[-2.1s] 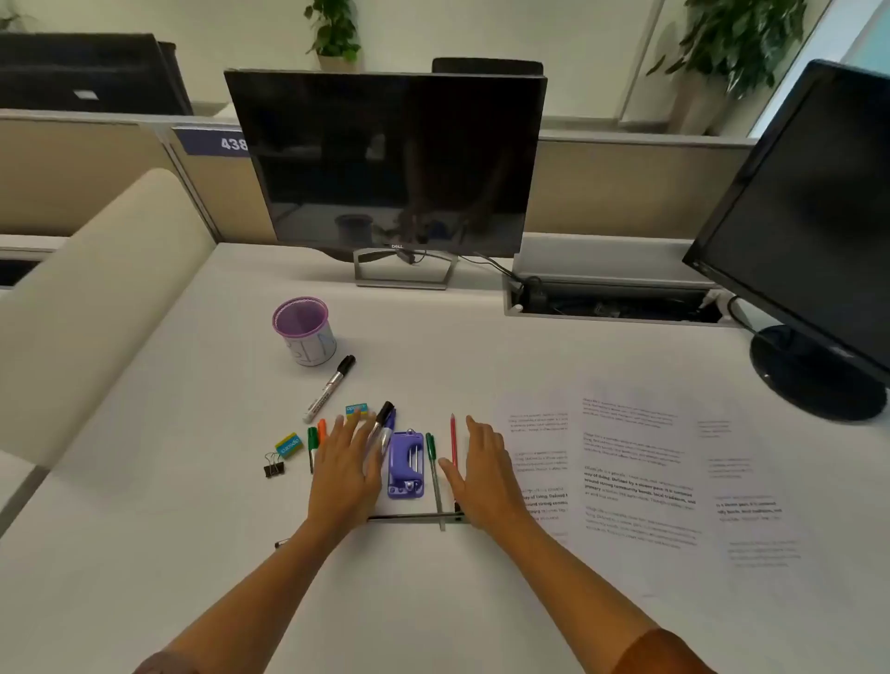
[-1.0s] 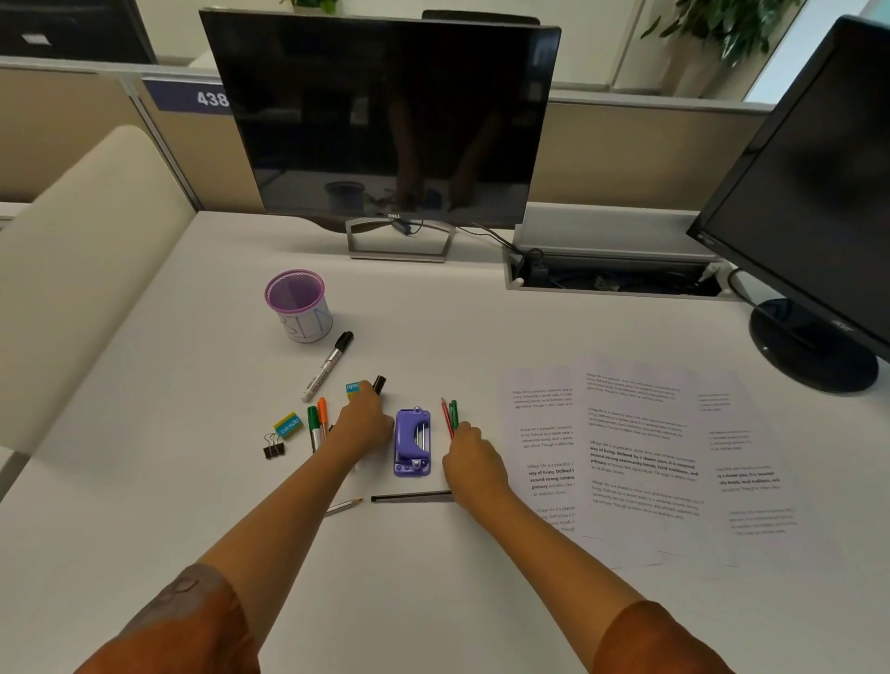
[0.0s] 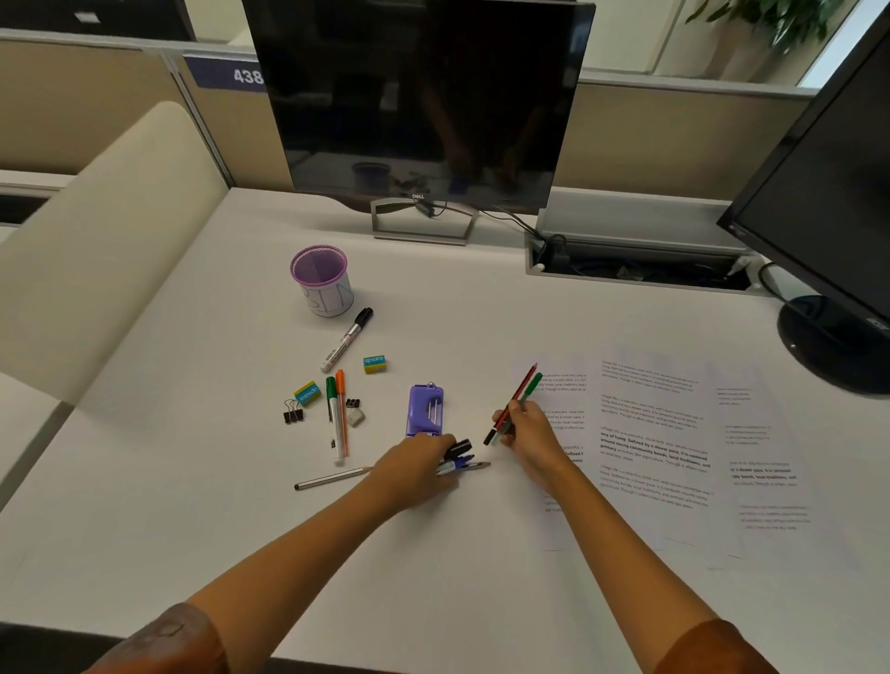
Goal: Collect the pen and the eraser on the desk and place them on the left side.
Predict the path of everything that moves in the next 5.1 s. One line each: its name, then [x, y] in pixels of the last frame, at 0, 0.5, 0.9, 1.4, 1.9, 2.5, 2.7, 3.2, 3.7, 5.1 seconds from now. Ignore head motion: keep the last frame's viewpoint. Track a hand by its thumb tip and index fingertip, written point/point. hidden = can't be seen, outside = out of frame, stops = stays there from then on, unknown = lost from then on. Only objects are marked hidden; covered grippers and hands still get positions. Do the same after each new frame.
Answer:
bunch of pens and pencils: [451, 459] [438, 450] [365, 461] [305, 455] [295, 451] [346, 458] [352, 460] [366, 413] [381, 433] [377, 416]
red pencil and green pen: [512, 404] [508, 400] [372, 412] [303, 453] [295, 452] [348, 458] [355, 459] [372, 405] [379, 434] [389, 403]
dark pencil: [466, 467] [417, 503] hidden hidden hidden hidden hidden hidden hidden hidden
silver pencil: [334, 478] [334, 478] [334, 478] [334, 478] [245, 487] [276, 419] [310, 424] hidden hidden hidden
left hand: [459, 476]/[451, 452] [455, 447]/[449, 445] [359, 405]/[394, 421] [313, 429]/[319, 421] [319, 421]/[323, 428] [362, 409]/[385, 431] [385, 435]/[391, 439] [394, 417]/[398, 404] [395, 428]/[411, 430] [389, 455]/[392, 412]
right hand: [514, 402]/[501, 406] [508, 399]/[494, 407] [381, 427]/[383, 430] [354, 455]/[356, 442] [353, 448]/[353, 445] [365, 379]/[365, 379] [386, 395]/[385, 395] [359, 428]/[385, 389] [351, 434]/[364, 419] [342, 404]/[346, 414]

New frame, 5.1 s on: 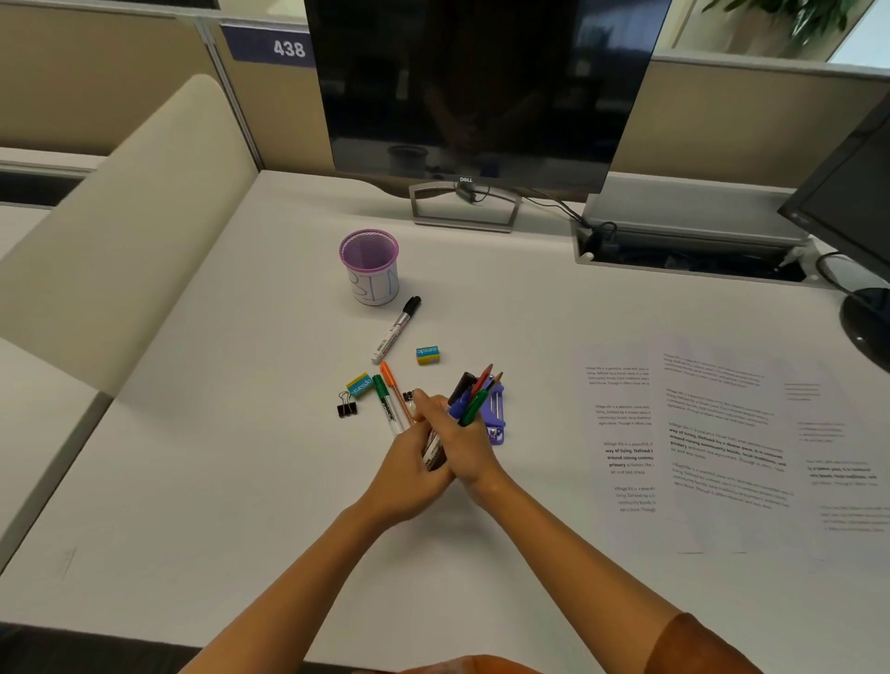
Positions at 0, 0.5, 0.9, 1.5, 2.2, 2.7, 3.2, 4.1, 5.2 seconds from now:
bunch of pens and pencils: [459, 411] [266, 355] [214, 348] [213, 350] [202, 363] stops
red pencil and green pen: [474, 397] [278, 334] [221, 333] [220, 334] [205, 352] hidden hidden hidden hidden
black-capped white marker: [396, 329] [396, 329] [396, 329] [396, 329] [396, 329] [402, 322] [403, 318] [420, 359] [396, 376]
green marker and orange pen: [391, 399] [391, 399] [391, 399] [391, 399] [391, 399] [388, 394] [388, 384] [435, 372] [383, 388]
left hand: [464, 452]/[468, 407] [267, 371]/[243, 368] [228, 353]/[185, 363] [230, 359]/[182, 372] [369, 366]/[358, 356] [397, 337]/[382, 335] [397, 337]/[387, 345] [429, 367]/[406, 373] [410, 382]/[422, 379]
right hand: [416, 397]/[416, 409] [495, 347]/[500, 339] [511, 351]/[517, 345] [507, 355]/[516, 347] [457, 357]/[469, 346] [380, 396]/[403, 382] [394, 422]/[407, 411] [422, 380]/[420, 378] [447, 362]/[437, 358]

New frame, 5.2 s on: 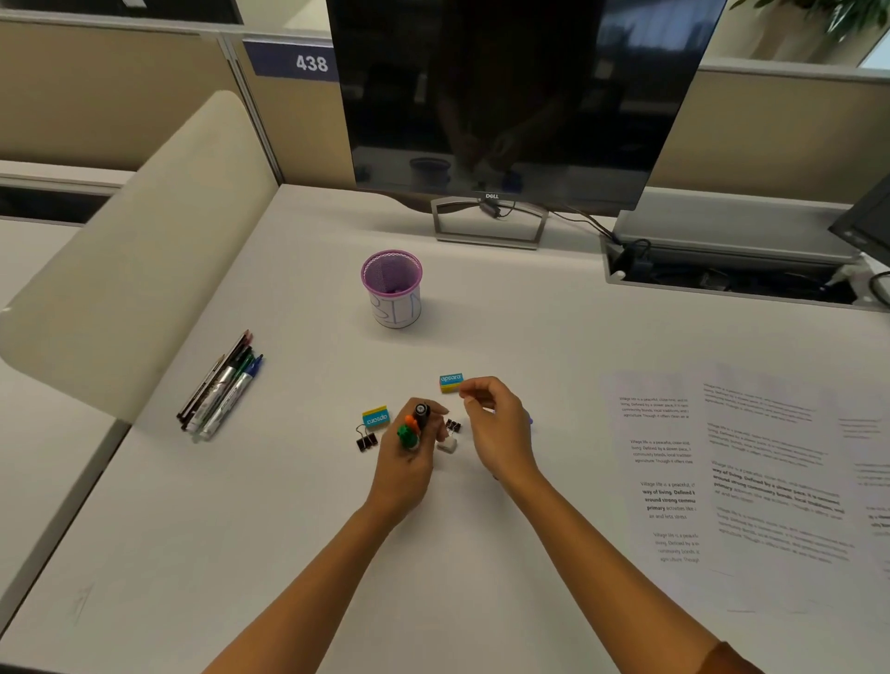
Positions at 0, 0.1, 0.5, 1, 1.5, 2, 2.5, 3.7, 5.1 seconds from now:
black-capped white marker: [421, 414] [425, 417] [363, 363] [308, 359] [266, 357] [267, 352] [249, 385] stops
green marker and orange pen: [409, 432] [412, 437] [369, 387] [288, 371] [278, 373] [284, 373] [256, 391] stops
blue and yellow eraser: [451, 382] [451, 382] [451, 382] [451, 382] [451, 382] [415, 385] [381, 388] hidden hidden
small black binder clip: [453, 425] [453, 425] hidden hidden hidden hidden [382, 421] hidden hidden
left hand: [435, 417]/[447, 415] [435, 421]/[447, 420] [368, 386]/[359, 369] [299, 377]/[261, 359] [282, 380]/[238, 360] [296, 381]/[261, 358] [400, 450]/[368, 379] [321, 408]/[319, 406] [312, 411]/[301, 393]
right hand: [473, 394]/[463, 389] [471, 400]/[458, 389] [433, 430]/[428, 407] [408, 435]/[418, 399] [405, 425]/[429, 386] [390, 406]/[416, 374] [394, 377]/[390, 364] [408, 391]/[415, 377] [402, 412]/[411, 401]

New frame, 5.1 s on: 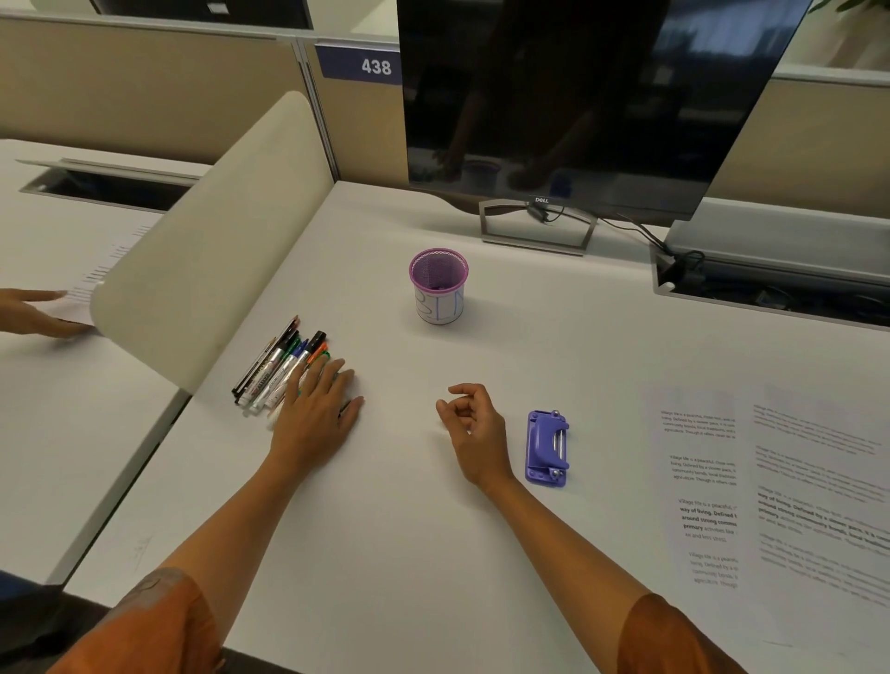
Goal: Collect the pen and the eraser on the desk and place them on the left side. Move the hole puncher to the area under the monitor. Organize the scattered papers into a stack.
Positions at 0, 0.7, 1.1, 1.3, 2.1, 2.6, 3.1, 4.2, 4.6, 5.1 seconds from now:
purple hole punch: [547, 447] [547, 446] [554, 449] [583, 432] [731, 337] [729, 308] [730, 311] [749, 323] stops
left hand: [355, 397]/[345, 379] [476, 430]/[472, 401] [508, 435]/[502, 398] [535, 429]/[525, 393] [633, 368]/[611, 333] [632, 367]/[612, 333] [632, 368]/[612, 334] [662, 460]/[632, 427] [694, 499]/[660, 475] [741, 489]/[677, 459]
right hand: [441, 404]/[450, 395] [527, 491]/[539, 396] [543, 485]/[548, 412] [567, 465]/[586, 397] [704, 342]/[761, 322] [700, 306]/[762, 305] [699, 304]/[773, 310] [846, 564]/[884, 535] [835, 577]/[852, 544] [839, 579]/[851, 549]

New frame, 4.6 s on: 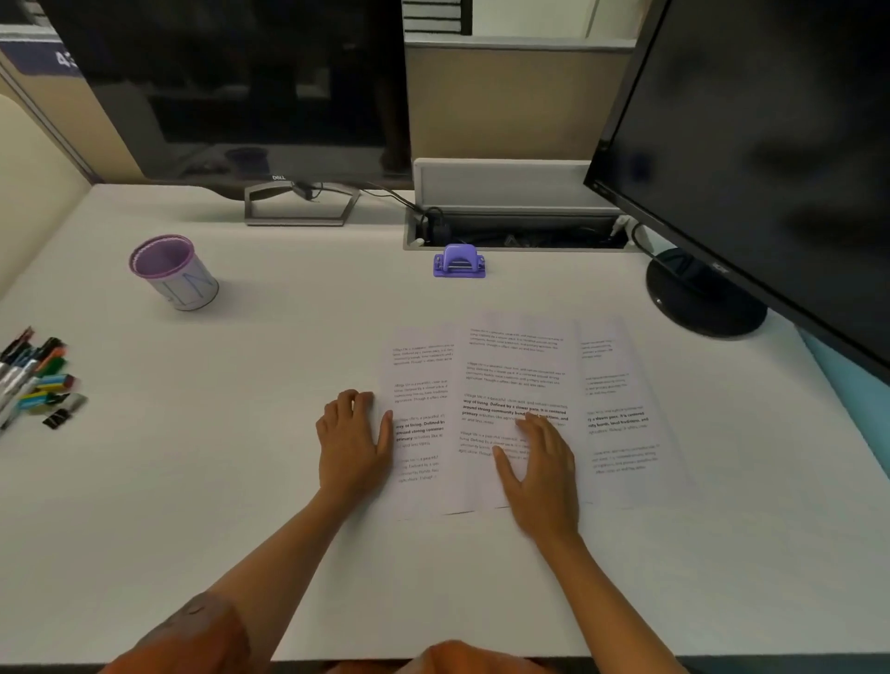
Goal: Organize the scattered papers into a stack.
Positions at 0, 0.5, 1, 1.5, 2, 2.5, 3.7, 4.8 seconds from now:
printed paper sheet: [421, 417] [421, 421] [399, 444] [395, 443] [415, 448] [423, 441] [391, 448] hidden
printed paper sheet: [515, 403] [515, 403] [498, 410] [495, 408] [428, 425] [430, 425] [395, 426] [441, 414]
printed paper sheet: [619, 410] [619, 410] [619, 410] [619, 410] [619, 410] [567, 403] [487, 338] [440, 412]
left hand: [391, 415]/[375, 402] [433, 398]/[388, 385] [402, 423]/[387, 404] [404, 416]/[391, 396] [401, 422]/[386, 398] [399, 422]/[384, 398] [400, 416]/[385, 396] [410, 405]/[409, 391]
right hand: [500, 450]/[520, 422] [499, 450]/[517, 426] [511, 432]/[566, 412] [503, 435]/[555, 392] [471, 430]/[497, 392] [572, 404]/[639, 389] [510, 313]/[514, 298] [479, 389]/[499, 375]

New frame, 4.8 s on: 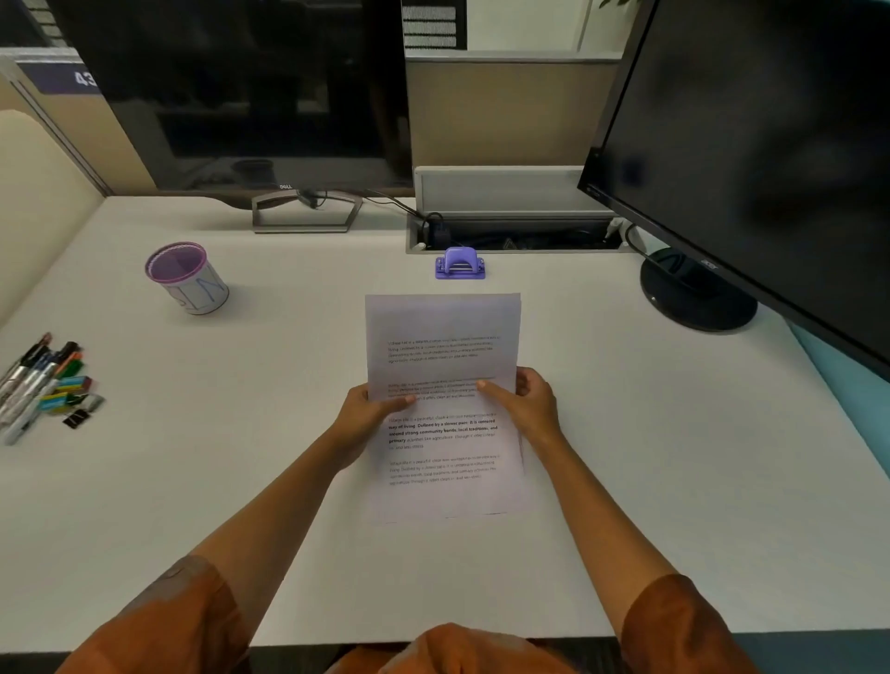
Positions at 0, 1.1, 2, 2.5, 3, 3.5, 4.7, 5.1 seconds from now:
printed paper sheet: [445, 410] [444, 329] [397, 290] [417, 335] [423, 361] [426, 353] [438, 329] [432, 356]
printed paper sheet: [445, 406] [446, 329] [385, 286] [407, 331] [408, 356] [408, 343] [432, 315] [420, 347]
left hand: [416, 399]/[415, 385] [411, 321]/[403, 298] [388, 330]/[375, 311] [316, 338]/[336, 330] [351, 344]/[355, 343] [364, 354]/[355, 336] [365, 342]/[371, 336] [364, 326]/[387, 337]
right hand: [482, 383]/[500, 370] [506, 319]/[503, 306] [479, 364]/[503, 350] [489, 359]/[493, 341] [503, 346]/[501, 332] [506, 344]/[507, 335] [480, 349]/[493, 326] [484, 349]/[484, 328]

